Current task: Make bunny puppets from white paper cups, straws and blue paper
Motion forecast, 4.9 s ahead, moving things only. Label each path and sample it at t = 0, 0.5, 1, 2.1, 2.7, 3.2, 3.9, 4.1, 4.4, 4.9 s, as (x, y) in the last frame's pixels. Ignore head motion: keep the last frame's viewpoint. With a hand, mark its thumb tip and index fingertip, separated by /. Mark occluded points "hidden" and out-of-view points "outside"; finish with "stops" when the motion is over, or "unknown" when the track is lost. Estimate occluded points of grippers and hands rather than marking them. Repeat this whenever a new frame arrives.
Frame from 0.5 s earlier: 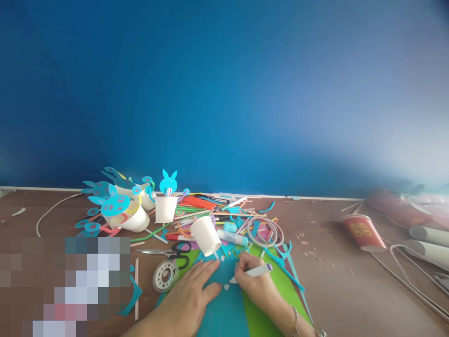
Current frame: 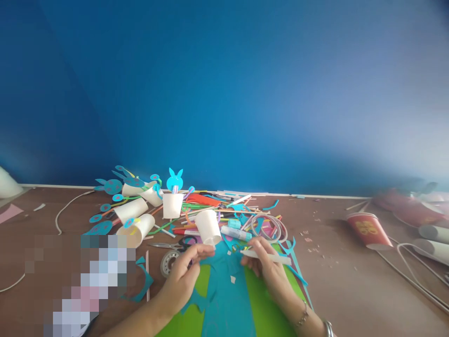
white marker with purple end: (267, 256) (245, 272) (256, 271) (254, 273) (259, 274) (263, 278) (273, 258) (273, 254) (262, 258) (273, 218)
left hand: (199, 262)/(214, 252) (194, 254)/(203, 251) (193, 256)/(204, 262) (206, 300)/(226, 283) (209, 307)/(224, 295) (209, 297)/(222, 284) (207, 298)/(220, 285) stops
right hand: (252, 244)/(248, 255) (235, 271)/(233, 251) (239, 264)/(237, 250) (243, 262)/(239, 250) (246, 257)/(243, 249) (245, 256)/(244, 249) (263, 250)/(259, 241) (271, 253)/(260, 242) (266, 259)/(252, 249) (271, 223)/(268, 215)

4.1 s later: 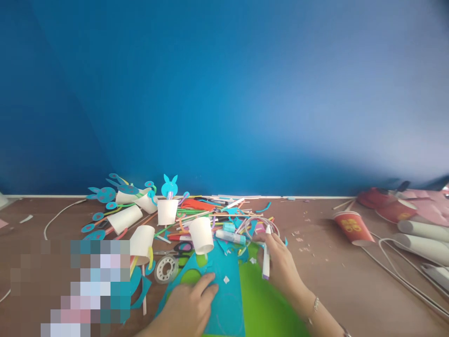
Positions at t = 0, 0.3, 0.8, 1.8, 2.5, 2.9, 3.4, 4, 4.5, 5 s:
white marker with purple end: (267, 255) (256, 259) (265, 220) (266, 214) (296, 234) (250, 282) (258, 282) (254, 266) stops
thin white tape ring: (259, 229) (259, 229) (257, 229) (239, 225) stops
left hand: (202, 301)/(216, 288) (201, 302)/(216, 287) (201, 301)/(216, 288) (200, 299)/(215, 286) (197, 292)/(208, 280) (198, 283)/(209, 282) (211, 309)/(217, 302) (213, 303)/(226, 284) stops
right hand: (264, 254)/(253, 243) (260, 261)/(246, 251) (264, 224)/(261, 217) (263, 220)/(261, 212) (276, 227)/(283, 223) (251, 285)/(236, 274) (242, 268)/(244, 270) (235, 261)/(247, 271) stops

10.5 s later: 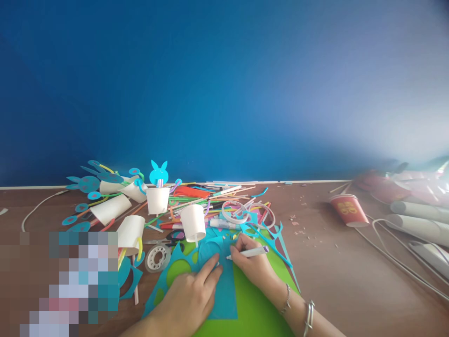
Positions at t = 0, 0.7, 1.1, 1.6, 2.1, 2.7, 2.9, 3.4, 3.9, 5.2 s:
white marker with purple end: (248, 253) (251, 251) (252, 248) (230, 250) (229, 251) (229, 249) (229, 249) (229, 249) (231, 251) (220, 283)
left hand: (209, 288)/(223, 270) (209, 289)/(223, 271) (197, 285)/(209, 271) (192, 286)/(205, 268) (192, 286)/(206, 269) (192, 285)/(205, 270) (192, 285)/(205, 270) (191, 284)/(205, 271) (191, 284)/(205, 271) (199, 287)/(208, 249)
right hand: (232, 248)/(241, 255) (233, 248)/(243, 255) (231, 240)/(243, 251) (215, 249)/(224, 253) (215, 249)/(224, 254) (213, 246)/(222, 252) (213, 246)/(222, 252) (213, 245)/(222, 251) (217, 248)/(225, 252) (199, 290)/(210, 284)

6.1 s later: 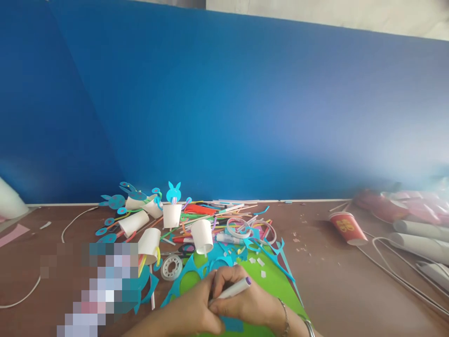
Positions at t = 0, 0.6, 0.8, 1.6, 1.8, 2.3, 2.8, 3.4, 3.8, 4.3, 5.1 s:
white marker with purple end: (232, 291) (183, 227) (172, 219) (145, 205) (160, 215) (210, 250) (220, 270) (202, 242) (206, 249) (211, 259) (224, 315)
white marker with red end: (184, 240) hidden hidden (186, 237) (192, 231) (226, 238) (228, 250) (240, 233) (228, 263) (238, 258) (240, 249)
blue paper sheet with cut-out holes: (214, 272) (212, 294) (212, 294) (212, 294) (212, 294) (212, 294) (212, 294) (212, 294) (213, 292) stops
plain white paper cup with straw: (202, 236) (202, 235) (204, 229) (216, 211) stops
left hand: (216, 329)/(236, 287) (184, 233)/(188, 220) (174, 223)/(178, 214) (156, 209)/(162, 218) (164, 218)/(175, 216) (206, 254)/(216, 247) (212, 266)/(216, 271) (202, 251)/(209, 248) (203, 253)/(209, 258) (204, 266)/(213, 267) (199, 314)/(214, 287)
right hand: (210, 313)/(220, 304) (204, 236)/(213, 224) (201, 238)/(212, 217) (193, 238)/(191, 236) (195, 235)/(190, 232) (212, 238)/(217, 245) (213, 244)/(224, 255) (233, 229)/(226, 234) (228, 266)/(214, 256) (231, 253)/(223, 246) (233, 246)/(230, 235)

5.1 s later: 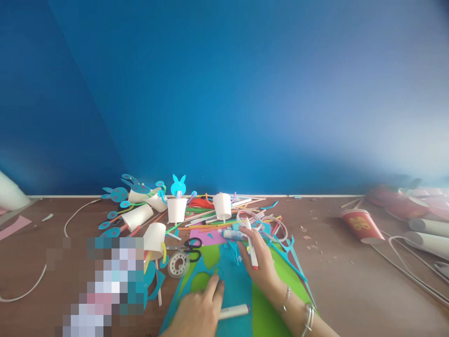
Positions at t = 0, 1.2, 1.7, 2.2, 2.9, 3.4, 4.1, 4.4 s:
white marker with red end: (251, 247) (250, 260) (247, 262) stops
right hand: (242, 243)/(239, 232) (232, 255)/(236, 261) (230, 258)/(238, 264) stops

